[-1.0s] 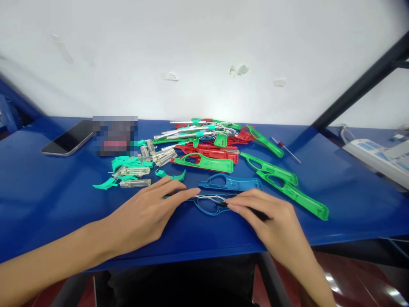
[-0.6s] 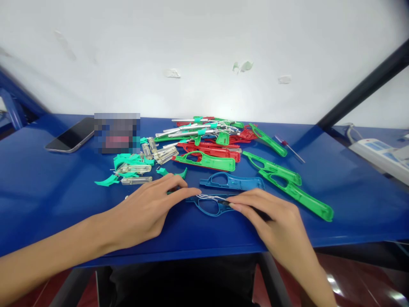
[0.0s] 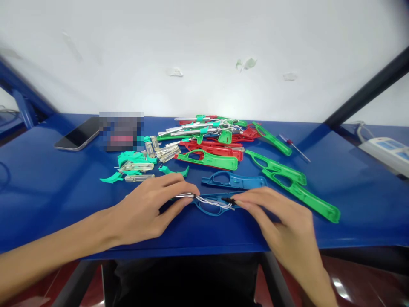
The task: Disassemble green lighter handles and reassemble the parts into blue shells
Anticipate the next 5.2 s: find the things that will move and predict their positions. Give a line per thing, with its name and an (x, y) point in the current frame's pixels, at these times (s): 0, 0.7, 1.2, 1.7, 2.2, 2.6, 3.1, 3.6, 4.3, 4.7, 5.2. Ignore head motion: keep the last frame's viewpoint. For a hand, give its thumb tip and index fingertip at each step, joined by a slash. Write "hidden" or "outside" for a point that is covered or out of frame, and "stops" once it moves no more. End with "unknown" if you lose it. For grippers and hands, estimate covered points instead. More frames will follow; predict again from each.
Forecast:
metal lighter barrel with teal collar and white wires: (187, 195) (186, 199) (187, 202) (191, 202) (197, 199) (199, 195) (197, 197) stops
left hand: (188, 196)/(200, 195) (187, 201)/(200, 198) (190, 202)/(201, 201) (189, 201)/(201, 199) (188, 196)/(202, 193) (185, 195)/(203, 190) (181, 196)/(200, 195) (181, 201)/(199, 200) stops
right hand: (244, 200)/(234, 204) (244, 200)/(234, 202) (243, 201)/(233, 202) (243, 201)/(233, 202) (238, 202)/(233, 200) (240, 202)/(233, 200) (241, 204)/(232, 207) (239, 203)/(232, 208) (238, 204)/(231, 207) (240, 208)/(229, 209) (245, 208)/(221, 204)

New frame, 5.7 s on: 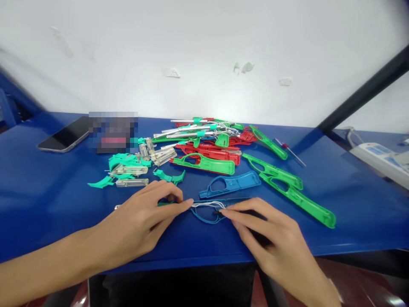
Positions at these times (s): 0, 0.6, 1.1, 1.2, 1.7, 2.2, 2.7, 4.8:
metal lighter barrel with teal collar and white wires: (194, 205) (192, 204) (192, 204) (191, 204) (181, 203) stops
blue lighter handle shell: (219, 212) (219, 213) (219, 213) (219, 214) (223, 213) (229, 212) stops
clear lighter fuel tank: (230, 149) (230, 149) (230, 149) (230, 149) (230, 149) (230, 149) (230, 149) (243, 151)
left hand: (174, 206)/(196, 206) (178, 204)/(193, 208) (177, 205)/(192, 208) (176, 204)/(191, 208) (161, 188)/(178, 183) (179, 158)/(187, 159) (219, 191)/(215, 184) (154, 168)/(151, 174)
right hand: (238, 220)/(220, 214) (232, 218)/(220, 211) (232, 217)/(220, 211) (232, 216)/(221, 212) (237, 219)/(230, 214) (297, 199)/(292, 190) (296, 201)/(295, 191) (251, 147)/(249, 149)

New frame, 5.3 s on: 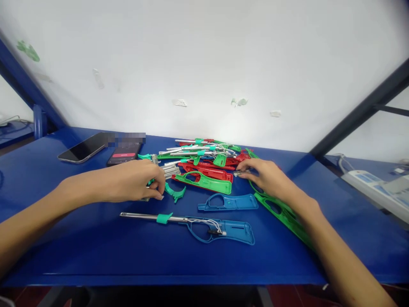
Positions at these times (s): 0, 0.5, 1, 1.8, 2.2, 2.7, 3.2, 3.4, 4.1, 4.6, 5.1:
clear lighter fuel tank: (240, 174) (240, 178) (241, 169) (245, 163) (288, 165) (212, 226) (217, 220) (210, 228) (207, 233) (206, 236) (210, 239)
small white valve lever: (161, 198) (161, 198) (161, 193) (170, 180) hidden hidden hidden hidden (199, 228) stops
left hand: (160, 196)/(157, 197) (158, 194)/(161, 193) (161, 194)/(159, 198) (168, 182)/(169, 185) (177, 178)/(176, 182) (183, 183)/(186, 184) (191, 211)/(199, 214) (193, 217)/(203, 220) (193, 224)/(191, 230) (189, 226)/(192, 234) (190, 224)/(185, 235)
right hand: (239, 174)/(236, 173) (238, 175)/(239, 177) (240, 168)/(242, 168) (244, 163)/(242, 162) (280, 169)/(269, 167) (213, 219)/(193, 229) (218, 222)/(199, 219) (206, 232)/(197, 224) (198, 237)/(199, 226) (198, 238)/(198, 235) (201, 234)/(200, 230)

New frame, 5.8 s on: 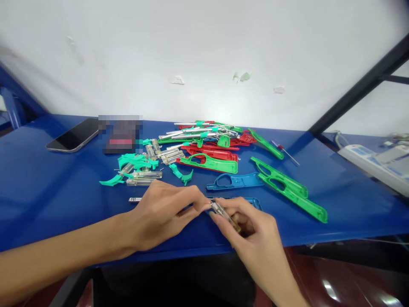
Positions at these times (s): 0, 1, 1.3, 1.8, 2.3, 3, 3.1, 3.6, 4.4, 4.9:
clear lighter fuel tank: (224, 215) (224, 216) (225, 215) (226, 215) (224, 215) (218, 223) (217, 223) (213, 218) (264, 197) (264, 203)
small white valve lever: (212, 204) (213, 203) (213, 203) (213, 203) (213, 202) (208, 214) (208, 214) (226, 202) (251, 187) (246, 193)
left hand: (206, 203)/(190, 215) (207, 200)/(183, 216) (206, 201)/(183, 214) (205, 201)/(188, 211) (205, 200)/(186, 212) (184, 208)/(187, 232) (184, 208)/(186, 234) (187, 206)/(188, 230) (197, 196)/(215, 197) (233, 184)/(230, 191)
right hand: (213, 214)/(211, 208) (215, 212)/(213, 207) (217, 211)/(214, 209) (217, 211)/(213, 209) (218, 212)/(214, 208) (212, 223)/(210, 213) (211, 223)/(210, 211) (212, 216)/(207, 205) (260, 193)/(250, 183) (254, 199)/(248, 191)

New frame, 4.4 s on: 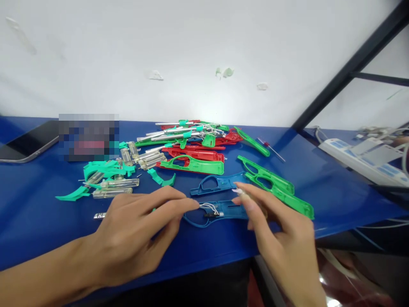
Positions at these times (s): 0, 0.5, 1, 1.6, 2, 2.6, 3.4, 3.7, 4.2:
clear lighter fuel tank: (251, 201) (251, 208) (252, 206) (252, 207) (250, 202) (248, 205) (256, 209) stops
small white valve lever: (236, 191) (232, 197) (232, 197) (239, 204) (248, 199) (246, 203) (244, 205) (244, 206) (242, 207)
left hand: (175, 208)/(196, 207) (217, 189)/(215, 196) (225, 198)/(230, 199) (232, 203)/(234, 208) (240, 197)/(245, 205) (244, 200)/(249, 207) (240, 198)/(244, 207) (241, 201)/(244, 208) (235, 203)/(236, 208)
right hand: (245, 197)/(236, 186) (240, 204)/(234, 195) (238, 206)/(237, 199) (238, 207)/(237, 202) (252, 203)/(237, 201) (247, 206)/(235, 203) (241, 209)/(244, 205) (239, 210)/(244, 207) (239, 211)/(241, 207)

